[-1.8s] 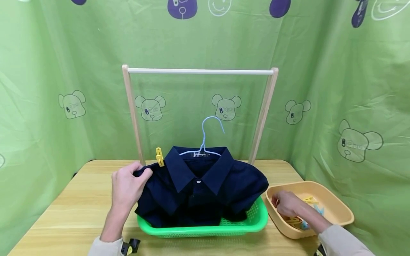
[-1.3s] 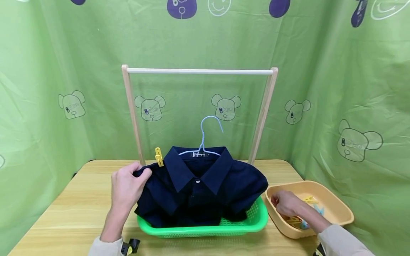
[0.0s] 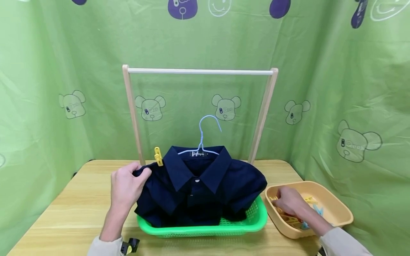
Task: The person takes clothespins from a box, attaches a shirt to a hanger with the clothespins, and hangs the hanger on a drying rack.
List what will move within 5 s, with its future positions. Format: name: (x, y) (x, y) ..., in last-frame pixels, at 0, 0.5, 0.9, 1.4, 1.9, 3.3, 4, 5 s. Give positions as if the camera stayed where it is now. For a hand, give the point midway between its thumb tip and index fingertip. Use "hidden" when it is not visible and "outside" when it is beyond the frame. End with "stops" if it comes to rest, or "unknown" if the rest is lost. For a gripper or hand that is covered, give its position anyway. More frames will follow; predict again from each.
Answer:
yellow clothespin: hidden hidden (279, 196) (280, 193) (280, 192) (273, 175) (272, 167) (264, 154)
right hand: (284, 200) (287, 201) (286, 197) (285, 190) (284, 188) (279, 172) (278, 164) (273, 150)

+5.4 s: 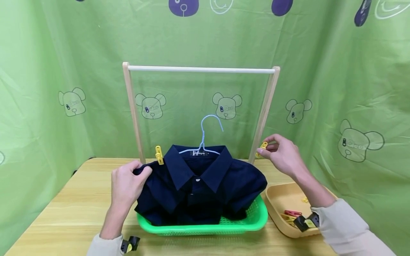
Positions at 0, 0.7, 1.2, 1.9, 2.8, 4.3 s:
yellow clothespin: (261, 150) (252, 149) (249, 150) (241, 151) (237, 155) (235, 155)
right hand: (269, 146) (261, 141) (258, 143) (251, 146) (246, 148) (244, 149)

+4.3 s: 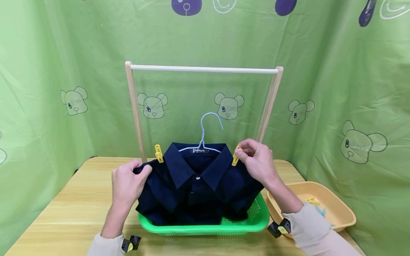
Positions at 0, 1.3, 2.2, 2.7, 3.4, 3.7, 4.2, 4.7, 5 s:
navy button-up shirt: (199, 190) (199, 190) (199, 192) (199, 192) (201, 192) (201, 193) (203, 189) (199, 175) (195, 160)
light blue wire hanger: (202, 139) (202, 139) (203, 142) (203, 141) (205, 142) (207, 143) (208, 138) (205, 114) (198, 89)
yellow clothespin: (159, 154) (159, 154) (159, 154) (159, 154) (161, 154) (162, 155) (163, 150) (159, 126) (153, 104)
yellow clothespin: (236, 156) (237, 155) (238, 159) (238, 159) (240, 159) (241, 160) (243, 156) (240, 132) (234, 106)
left hand: (153, 171) (154, 171) (155, 171) (156, 171) (157, 172) (157, 172) (159, 166) (156, 143) (151, 124)
right hand: (246, 150) (246, 149) (258, 157) (259, 163) (261, 170) (263, 170) (267, 166) (278, 157) (279, 158)

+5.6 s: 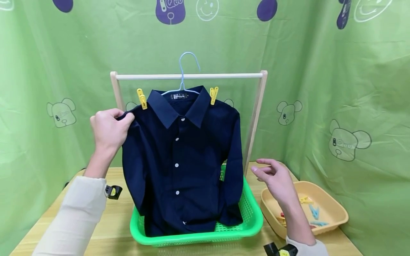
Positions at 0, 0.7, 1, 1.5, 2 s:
navy button-up shirt: (182, 158) (182, 160) (183, 164) (184, 167) (186, 168)
light blue wire hanger: (183, 82) (185, 86) (188, 93) (189, 97) (189, 99)
yellow clothespin: (142, 99) (146, 102) (149, 106) (152, 113) (154, 116)
yellow clothespin: (213, 96) (215, 100) (216, 107) stops
left hand: (141, 117) (143, 120) (146, 122) (148, 130) (151, 135)

